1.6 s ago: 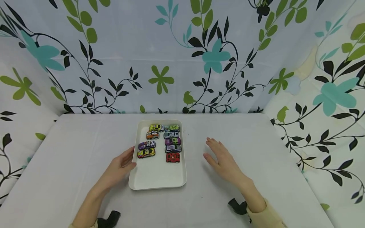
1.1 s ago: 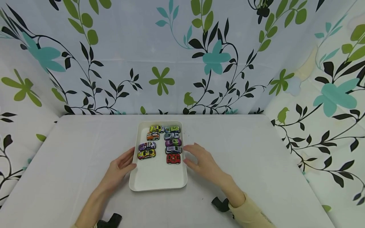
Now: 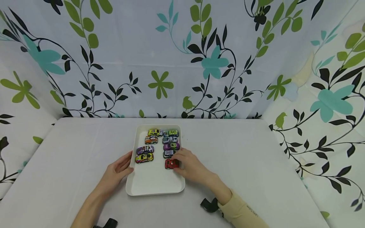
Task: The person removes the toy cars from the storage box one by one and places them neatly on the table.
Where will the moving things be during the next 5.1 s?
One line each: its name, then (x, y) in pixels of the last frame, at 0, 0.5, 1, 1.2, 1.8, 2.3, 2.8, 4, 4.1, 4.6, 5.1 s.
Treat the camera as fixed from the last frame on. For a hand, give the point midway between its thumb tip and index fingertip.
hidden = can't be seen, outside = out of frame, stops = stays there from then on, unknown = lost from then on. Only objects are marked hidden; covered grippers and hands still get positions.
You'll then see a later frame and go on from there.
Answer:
red toy car: (172, 164) (171, 165) (180, 150) (185, 147) (196, 141) (200, 140) stops
right hand: (170, 165) (169, 165) (178, 151) (183, 147) (194, 140) (198, 139) (198, 140) (199, 136) (198, 135) (194, 135) (179, 142)

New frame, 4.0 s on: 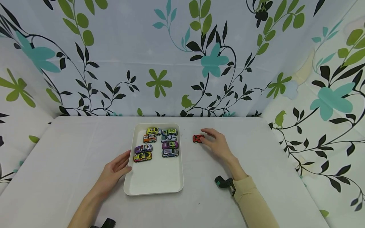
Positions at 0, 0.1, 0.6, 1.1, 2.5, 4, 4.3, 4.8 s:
silver and lavender toy car: (171, 153) (171, 153) (171, 153) (171, 153) (170, 155) (168, 157) (169, 157) (178, 152)
right hand: (198, 135) (198, 134) (193, 134) (178, 141) (166, 155) (165, 156) (166, 156) (174, 152)

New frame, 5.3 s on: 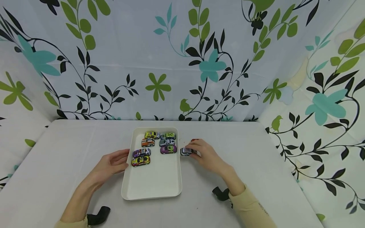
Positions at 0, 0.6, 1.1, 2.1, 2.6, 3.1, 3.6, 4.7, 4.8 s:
silver and lavender toy car: (188, 151) (196, 152) (198, 151) stops
right hand: (185, 152) (193, 151) (195, 151) (196, 150) (193, 148) (192, 149) (187, 146) (163, 151) (163, 151)

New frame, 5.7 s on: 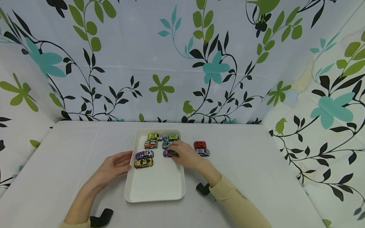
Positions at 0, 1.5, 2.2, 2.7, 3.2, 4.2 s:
purple and green toy car: (171, 153) (171, 152) (181, 152) (190, 154) (196, 157) (202, 161)
right hand: (167, 153) (168, 152) (177, 152) (186, 155) (192, 157) (199, 160)

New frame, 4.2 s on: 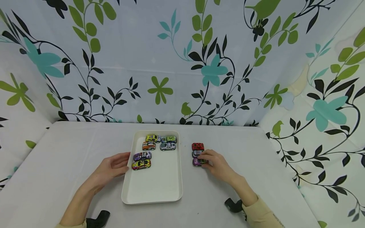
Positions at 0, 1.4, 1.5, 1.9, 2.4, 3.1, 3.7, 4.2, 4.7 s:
right hand: (197, 162) (192, 155) (189, 154) (182, 151) (172, 148) (164, 146) (164, 148) stops

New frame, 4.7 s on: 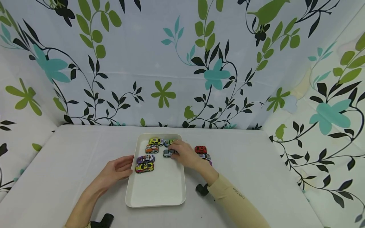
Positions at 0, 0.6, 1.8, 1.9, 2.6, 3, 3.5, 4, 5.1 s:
pale blue and white toy car: (170, 153) (172, 148) (201, 149) (205, 149) (216, 149) (215, 150) (215, 150) (215, 150) hidden
right hand: (166, 153) (169, 149) (197, 149) (201, 149) (212, 149) (211, 150) (210, 150) (210, 149) (200, 143)

